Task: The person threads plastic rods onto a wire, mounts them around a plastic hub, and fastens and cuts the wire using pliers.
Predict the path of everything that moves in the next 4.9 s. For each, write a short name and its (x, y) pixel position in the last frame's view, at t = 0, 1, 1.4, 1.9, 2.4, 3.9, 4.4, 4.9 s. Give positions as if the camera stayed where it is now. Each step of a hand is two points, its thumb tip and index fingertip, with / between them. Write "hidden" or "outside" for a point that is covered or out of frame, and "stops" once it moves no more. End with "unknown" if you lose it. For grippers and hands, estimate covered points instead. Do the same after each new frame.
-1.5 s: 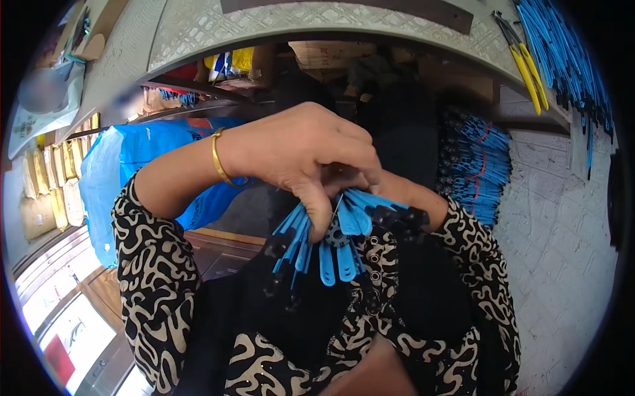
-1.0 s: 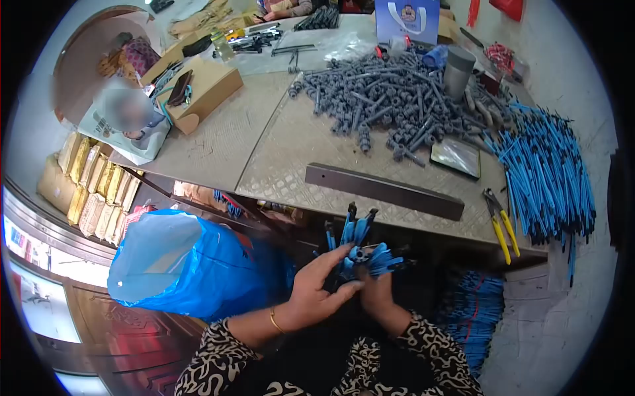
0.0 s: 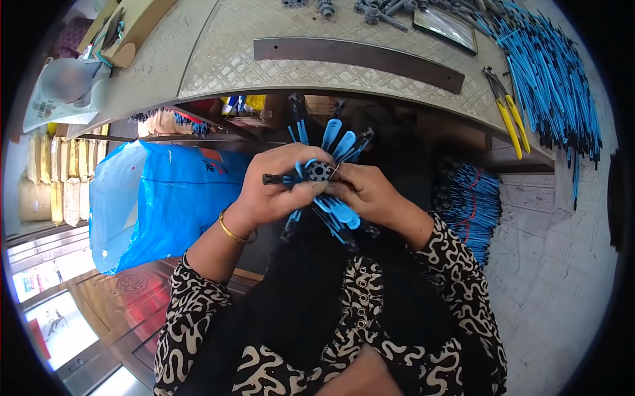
blue rod assembly with gray hub: (319, 174) (329, 175) (342, 176) (324, 164) (316, 171) (328, 159) (325, 168) (330, 164)
yellow-handled pliers: (506, 111) (506, 111) (506, 111) (505, 100) (377, 175) (384, 185) (374, 200) (378, 192)
left hand: (320, 185)/(324, 159) (338, 192)/(340, 174) (356, 188)/(352, 179) (342, 184)/(337, 177) (339, 203)/(351, 164) (341, 196)/(350, 170) (341, 201)/(352, 171) (348, 195)/(358, 165)
right hand: (327, 188)/(326, 180) (356, 197)/(348, 173) (369, 179)/(366, 183) (512, 122)/(516, 126) (412, 186)/(408, 166) (412, 224)/(398, 183) (398, 230)/(376, 221) (401, 213)/(391, 180)

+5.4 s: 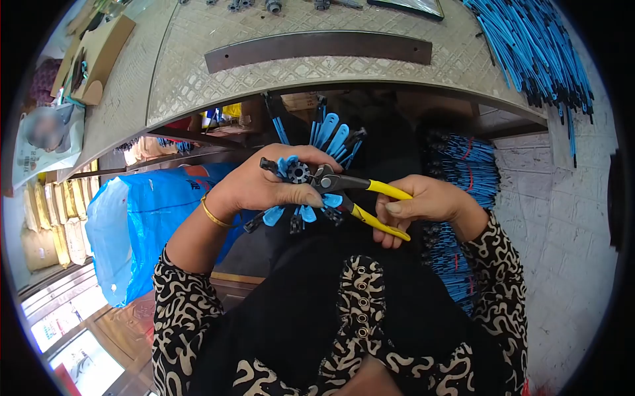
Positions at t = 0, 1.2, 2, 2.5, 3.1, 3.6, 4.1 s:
blue rod assembly with gray hub: (301, 172) (309, 174) (101, 94) (135, 83) stops
yellow-handled pliers: (359, 197) (371, 189) (467, 51) stops
bunch of blue rods with black tips: hidden hidden hidden (516, 21) (487, 23) (500, 10) (429, 0)
left hand: (320, 207)/(334, 171) (333, 212)/(340, 177) (108, 49)/(106, 50) (144, 8)/outside (365, 70)/(372, 43) (296, 29)/(302, 22) outside
right hand: (384, 205)/(380, 221) (391, 212)/(402, 199) (510, 48)/(517, 44) (524, 32)/(530, 40) (504, 59)/(505, 55) (525, 42)/(524, 40) (480, 83)/(465, 69)

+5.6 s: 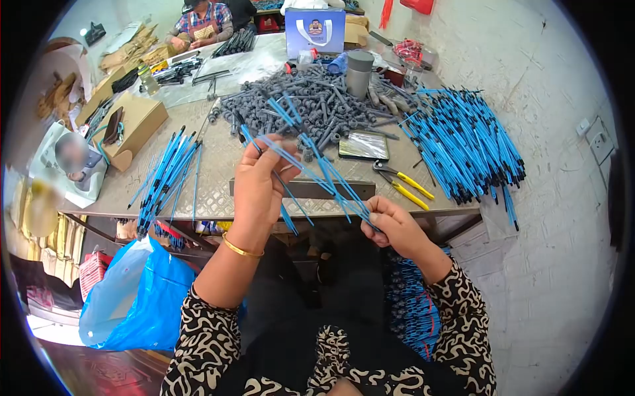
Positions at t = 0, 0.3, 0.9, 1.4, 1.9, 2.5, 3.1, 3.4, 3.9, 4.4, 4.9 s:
bunch of blue rods with black tips: (303, 170) (298, 181) (320, 189) (291, 213) (292, 183) (297, 184) (299, 212) (280, 214) (283, 237) (284, 196) (306, 224)
left hand: (274, 143)/(276, 141) (272, 146)/(267, 148) (289, 168)/(294, 158) (292, 209)/(311, 202) (300, 154)/(299, 144) (294, 158)/(288, 155) (286, 200)/(301, 195) (277, 218)/(295, 211) (283, 236)/(304, 219) (297, 184)/(289, 181) (287, 206)/(286, 188)
right hand: (370, 216)/(363, 215) (370, 222)/(355, 208) (403, 205)/(402, 181) (466, 180)/(473, 184) (394, 219)/(404, 226) (378, 254)/(394, 252) (442, 160)/(450, 160) (442, 152)/(449, 154) (423, 149)/(426, 142) (350, 245)/(349, 233) (362, 250)/(364, 236)

